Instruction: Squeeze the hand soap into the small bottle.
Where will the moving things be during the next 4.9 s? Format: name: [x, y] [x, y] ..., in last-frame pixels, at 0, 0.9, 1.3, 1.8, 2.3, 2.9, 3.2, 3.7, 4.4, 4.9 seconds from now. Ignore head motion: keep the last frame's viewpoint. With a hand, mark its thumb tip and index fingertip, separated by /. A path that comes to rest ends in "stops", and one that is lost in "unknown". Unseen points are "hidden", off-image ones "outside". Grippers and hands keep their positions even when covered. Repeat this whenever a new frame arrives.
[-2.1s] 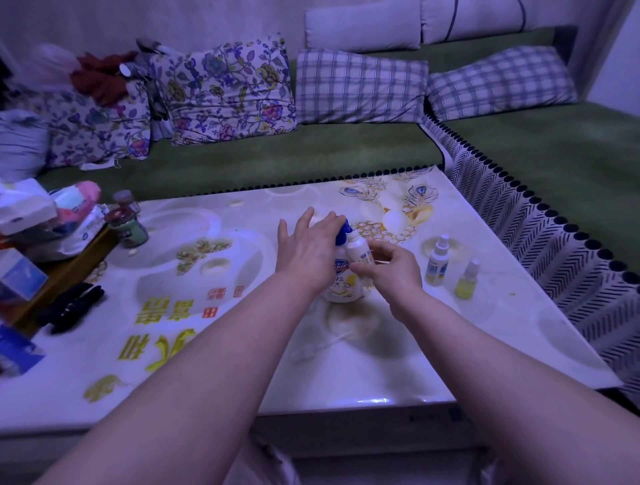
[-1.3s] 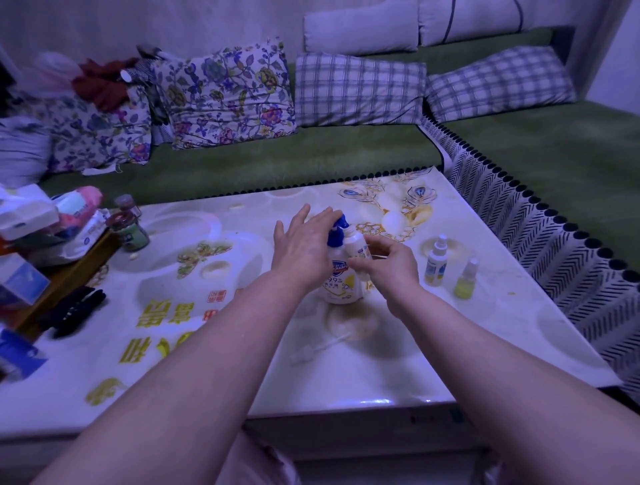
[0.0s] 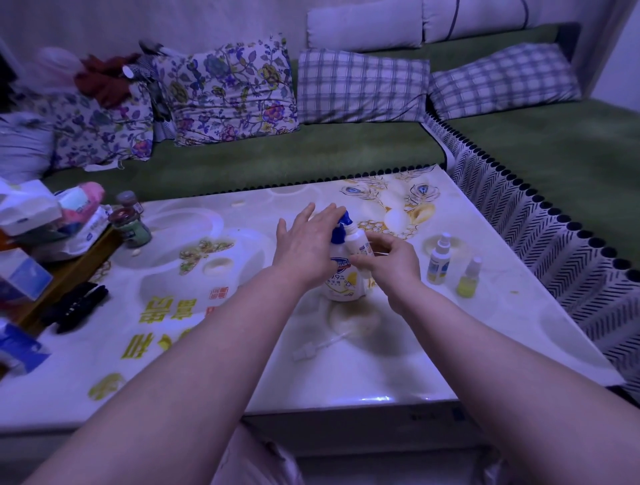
small white bottle: [359, 245] [360, 251] [359, 244] [358, 245] [359, 248] [358, 245] [358, 247] [360, 248] [374, 249] [375, 292]
left hand: [335, 256]/[341, 202] [340, 258]/[343, 211] [338, 254]/[343, 207] [328, 252]/[343, 205] [335, 252]/[342, 208] [329, 250]/[343, 206] [322, 251]/[343, 208] [330, 251]/[340, 206] [312, 246]/[310, 188] [300, 274]/[316, 245]
right hand: [347, 258]/[357, 236] [345, 264]/[355, 242] [347, 258]/[357, 235] [346, 257]/[354, 234] [347, 261]/[356, 240] [346, 258]/[356, 236] [344, 260]/[353, 239] [346, 262]/[355, 240] [361, 258]/[370, 236] [364, 310]/[368, 283]

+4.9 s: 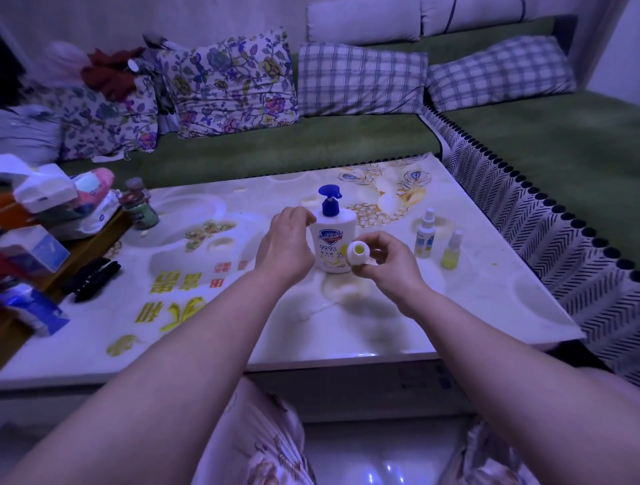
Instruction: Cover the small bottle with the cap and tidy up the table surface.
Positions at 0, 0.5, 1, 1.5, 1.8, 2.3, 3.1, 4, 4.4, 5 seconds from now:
small white bottle: [361, 255] [359, 277] [369, 296] [378, 286] [389, 273] [390, 269] [372, 263] stops
white spray cap with tube: hidden hidden hidden [315, 291] [315, 261] [319, 249] [344, 252] [350, 250] stops
left hand: [295, 239]/[309, 215] [291, 268]/[307, 250] [305, 307]/[306, 292] [313, 292]/[314, 280] [322, 263]/[319, 256] [326, 251]/[326, 244] [353, 257]/[350, 248] [353, 244]/[347, 249] [352, 252]/[350, 253] [354, 255]/[344, 257]
right hand: [352, 271]/[355, 246] [351, 293]/[352, 268] [363, 304]/[366, 284] [372, 296]/[374, 277] [384, 282]/[384, 264] [388, 278]/[383, 259] [370, 272]/[359, 248] stops

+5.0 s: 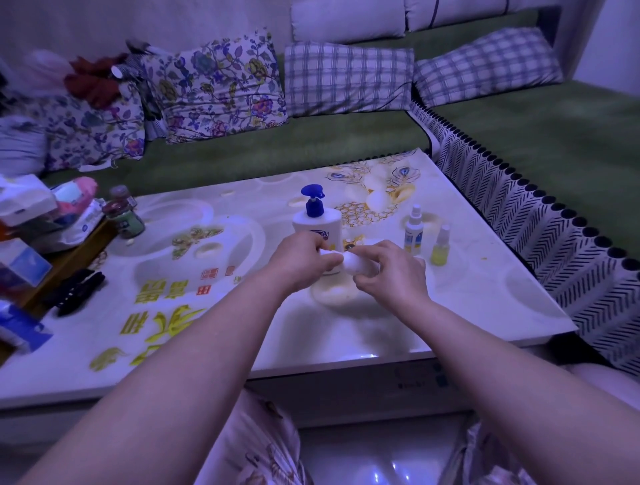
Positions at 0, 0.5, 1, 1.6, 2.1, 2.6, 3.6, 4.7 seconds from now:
small white bottle: [361, 264] [340, 274] [333, 313] [352, 308] [352, 308] [352, 308] [385, 283] [376, 239]
white spray cap with tube: [333, 257] [349, 255] [317, 307] [350, 284] [350, 284] [350, 284] [383, 253] [378, 215]
left hand: [339, 256]/[329, 259] [342, 252]/[355, 257] [312, 313]/[310, 308] [320, 283]/[325, 273] [315, 282]/[322, 274] [299, 279]/[308, 268] [303, 273]/[318, 258] [274, 253]/[284, 236]
right hand: [359, 271]/[346, 248] [377, 270]/[367, 248] [373, 293]/[371, 275] [381, 271]/[373, 258] [386, 274]/[374, 262] [378, 307]/[356, 282] [370, 254]/[382, 253] [371, 217]/[376, 213]

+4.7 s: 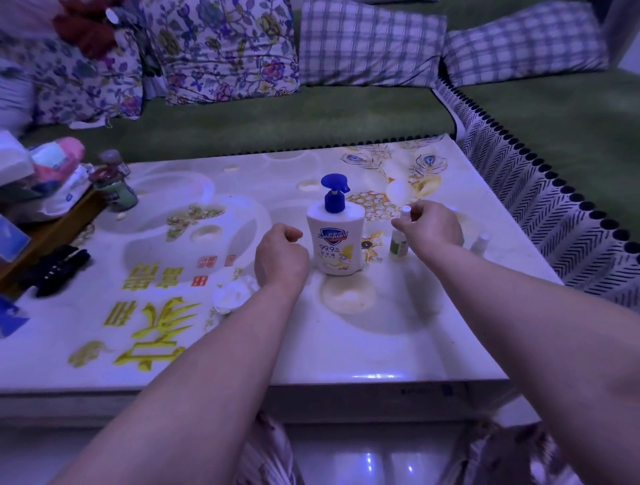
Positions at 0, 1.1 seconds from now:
left hand: [284, 251]/[295, 231] [322, 253]/[314, 213]
right hand: [398, 216]/[403, 211] [359, 243]/[357, 217]

